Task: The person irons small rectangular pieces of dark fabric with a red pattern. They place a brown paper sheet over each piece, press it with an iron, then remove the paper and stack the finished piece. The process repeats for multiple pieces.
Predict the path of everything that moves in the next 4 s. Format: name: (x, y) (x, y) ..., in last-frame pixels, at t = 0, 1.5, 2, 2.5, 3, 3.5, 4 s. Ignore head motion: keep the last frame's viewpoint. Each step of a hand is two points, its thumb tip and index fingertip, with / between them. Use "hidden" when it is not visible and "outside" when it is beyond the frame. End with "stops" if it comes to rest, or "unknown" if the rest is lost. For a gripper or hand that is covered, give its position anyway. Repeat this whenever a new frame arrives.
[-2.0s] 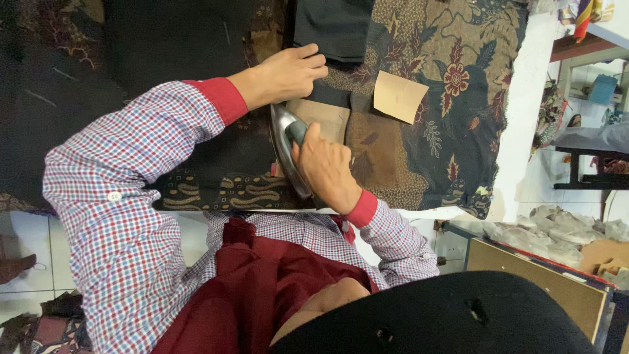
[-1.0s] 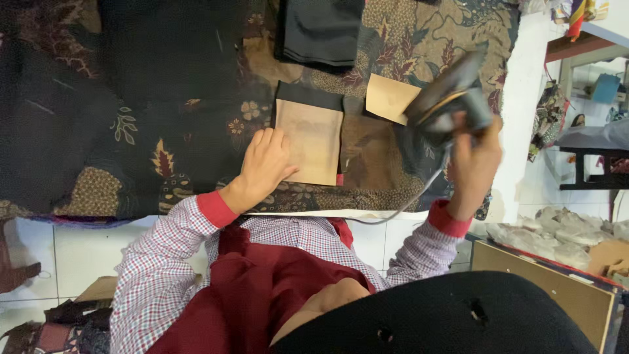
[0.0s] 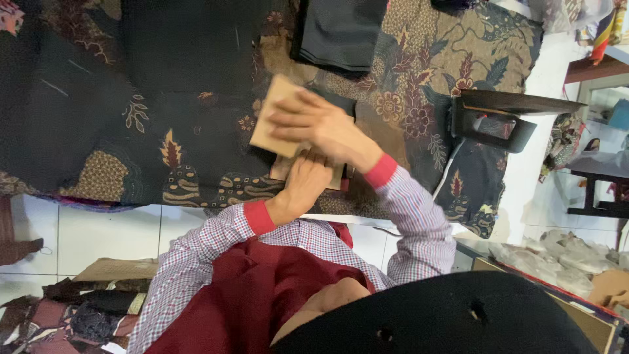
grey electric iron: (499, 118) (499, 118) (499, 118) (499, 118) (499, 118) (499, 118) (481, 108)
large brown paper sheet: (310, 157) (312, 143) (316, 145) (316, 144) (317, 144) (314, 148) (312, 150)
small brown paper card: (283, 116) (431, 103) stops
dark fabric piece with red trim: (339, 102) (339, 102) (339, 94) (342, 91) (342, 103) (329, 108) (324, 111)
left hand: (320, 173)/(321, 171) (332, 144)/(335, 140) (337, 150)/(347, 139) (337, 149)/(350, 134) (340, 145)/(348, 131) (338, 148)/(346, 139) (336, 151)/(346, 140)
right hand: (300, 141)/(276, 131) (386, 123)/(386, 111) (356, 111)/(366, 99) (365, 116)/(369, 110) (360, 131)/(366, 121) (419, 143)/(440, 144) (487, 113)/(505, 115)

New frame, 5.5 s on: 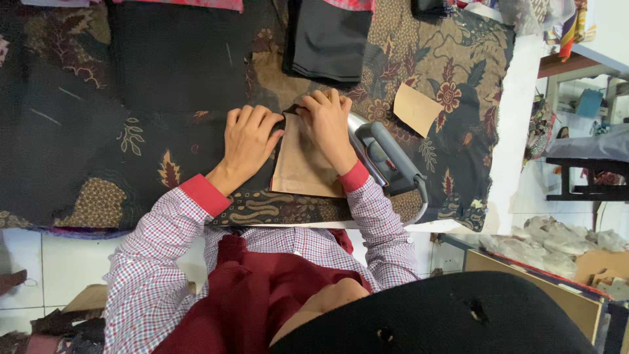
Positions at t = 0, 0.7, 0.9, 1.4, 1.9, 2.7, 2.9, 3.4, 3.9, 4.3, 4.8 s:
grey electric iron: (383, 155) (383, 155) (383, 155) (383, 155) (383, 155) (330, 121) (328, 123) (347, 143) (508, 103) (496, 96) (496, 96)
small brown paper card: (417, 109) (417, 109) (417, 109) (417, 109) (417, 109) (417, 109) (417, 109) (417, 109) (417, 109) (417, 109) (333, 123)
dark fabric piece with red trim: (293, 111) (290, 115) (287, 117) (288, 123) (291, 125) (286, 129) (279, 128) (295, 123) (315, 128) (317, 130) (295, 124)
right hand: (300, 109)/(301, 104) (295, 107)/(297, 106) (290, 114)/(295, 110) (291, 121)/(293, 117) (303, 144)/(294, 127) (307, 124)/(335, 111) (307, 129)/(331, 118) (325, 148)/(353, 141) (523, 115)/(522, 109) (409, 138)/(434, 116) (333, 142)/(321, 113)

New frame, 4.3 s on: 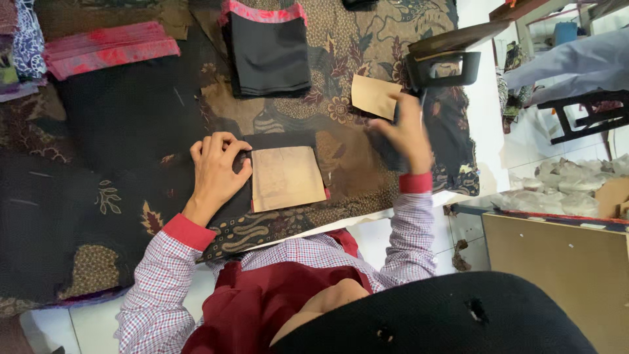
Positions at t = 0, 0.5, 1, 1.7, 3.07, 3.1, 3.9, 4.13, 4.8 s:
small brown paper card: (375, 96) (292, 130) (291, 154) (292, 154) (353, 133) stops
dark fabric piece with red trim: (282, 141) (258, 141) (266, 140) (267, 139) (279, 169) (279, 169) (289, 144) (286, 124) (267, 43)
left hand: (248, 162)/(248, 150) (246, 162)/(246, 150) (245, 162)/(244, 149) (243, 161)/(247, 142) (241, 208)/(245, 201) (242, 208)/(246, 201) (252, 129)/(249, 124) (244, 100)/(241, 101) (222, 3)/(222, 10)
right hand: (377, 122)/(394, 94) (301, 148)/(281, 124) (302, 166)/(283, 147) (303, 165)/(285, 148) (320, 199)/(317, 188) (318, 200)/(314, 189) (330, 150)/(327, 143) (334, 113)/(329, 109) (306, 14)/(307, 14)

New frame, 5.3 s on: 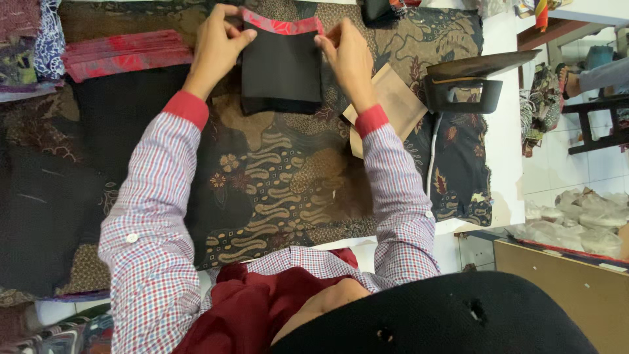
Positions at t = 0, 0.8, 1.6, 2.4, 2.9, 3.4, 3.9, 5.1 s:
grey electric iron: (467, 84) (467, 84) (467, 84) (454, 75) (368, 148) (334, 191) (471, 103) (459, 110)
large brown paper sheet: (389, 104) (389, 104) (389, 104) (389, 104) (389, 104) (389, 104) (389, 104) (362, 97)
dark fabric piece with red trim: (281, 59) (269, 60) (249, 72) stops
dark fabric piece with red trim: hidden hidden (148, 106) (275, 200) (273, 180) (274, 179) (273, 178) (283, 166)
left hand: (252, 30)/(235, 13) (247, 67)/(246, 64) (142, 65)/(134, 61) (273, 182)/(281, 161) (263, 145)/(259, 129) (263, 143)/(259, 128) (258, 150)/(258, 137) (300, 220)/(297, 210)
right hand: (317, 39)/(331, 38) (313, 70)/(311, 62) (411, 150)/(413, 141) (456, 95)/(472, 90) (366, 138)/(390, 135) (329, 183)/(352, 176) (491, 112)/(493, 109) (379, 152)/(367, 128)

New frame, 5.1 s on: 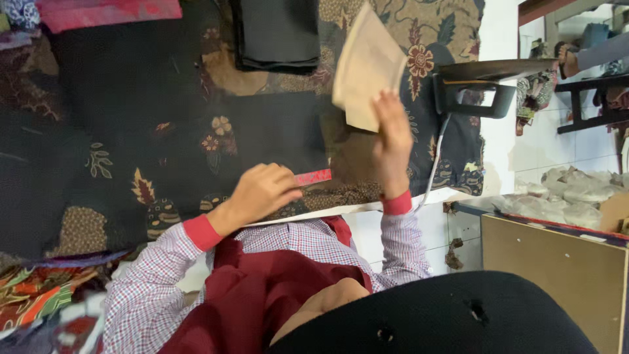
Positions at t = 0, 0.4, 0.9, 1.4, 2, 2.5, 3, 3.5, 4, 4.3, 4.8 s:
large brown paper sheet: (370, 67) (272, 149) (276, 152) stops
dark fabric piece with red trim: (280, 140) (267, 105) stops
left hand: (297, 197)/(294, 188) (255, 171)/(245, 130) (262, 185)/(253, 132) (262, 185)/(252, 133) (270, 191)/(276, 141) (269, 193)/(279, 143) (270, 191)/(278, 145) (246, 185)/(247, 134) (251, 188)/(253, 135) (254, 189)/(254, 136) (283, 183)/(293, 149)
right hand: (383, 129)/(373, 103) (307, 176)/(285, 161) (306, 177)/(299, 156) (306, 177)/(297, 157) (306, 178)/(297, 158) (307, 177)/(298, 158) (307, 179)/(298, 159) (305, 179)/(297, 160) (307, 178)/(298, 160) (308, 179)/(298, 160) (314, 176)/(308, 156)

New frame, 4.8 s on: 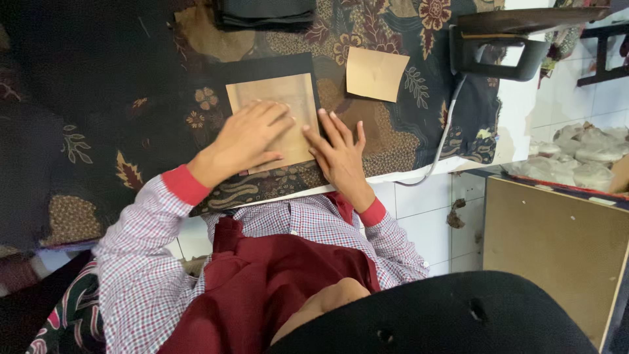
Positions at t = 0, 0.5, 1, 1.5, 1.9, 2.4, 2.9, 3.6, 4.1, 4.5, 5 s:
grey electric iron: (502, 43) (502, 43) (502, 43) (506, 35) (404, 134) (345, 162) (334, 127) (340, 157) (507, 55) (486, 34) (486, 34)
large brown paper sheet: (273, 122) (278, 119) (279, 119) (283, 118) (285, 118) (282, 120) (278, 127) stops
small brown paper card: (375, 74) (375, 74) (375, 74) (375, 74) (375, 74) (375, 74) (375, 74) (375, 74) (375, 74) (375, 74) (342, 119)
dark fabric piece with red trim: (263, 69) (268, 68) (272, 67) (275, 65) (278, 64) (267, 70) stops
left hand: (280, 157)/(290, 120) (299, 153)/(320, 121) (308, 141)/(327, 124) (309, 143)/(324, 127) (312, 142)/(321, 130) (302, 150)/(318, 130) (294, 150)/(303, 93) (293, 148)/(320, 92) (292, 149)/(316, 103) stops
right hand: (314, 149)/(307, 127) (322, 154)/(337, 145) (323, 160)/(323, 151) (490, 65)/(522, 57) (414, 127)/(430, 126) (349, 151)/(370, 152) (339, 116)/(361, 116) (343, 148)/(363, 142) (503, 83)/(519, 76) (413, 109)/(434, 82) (357, 140)/(329, 122)

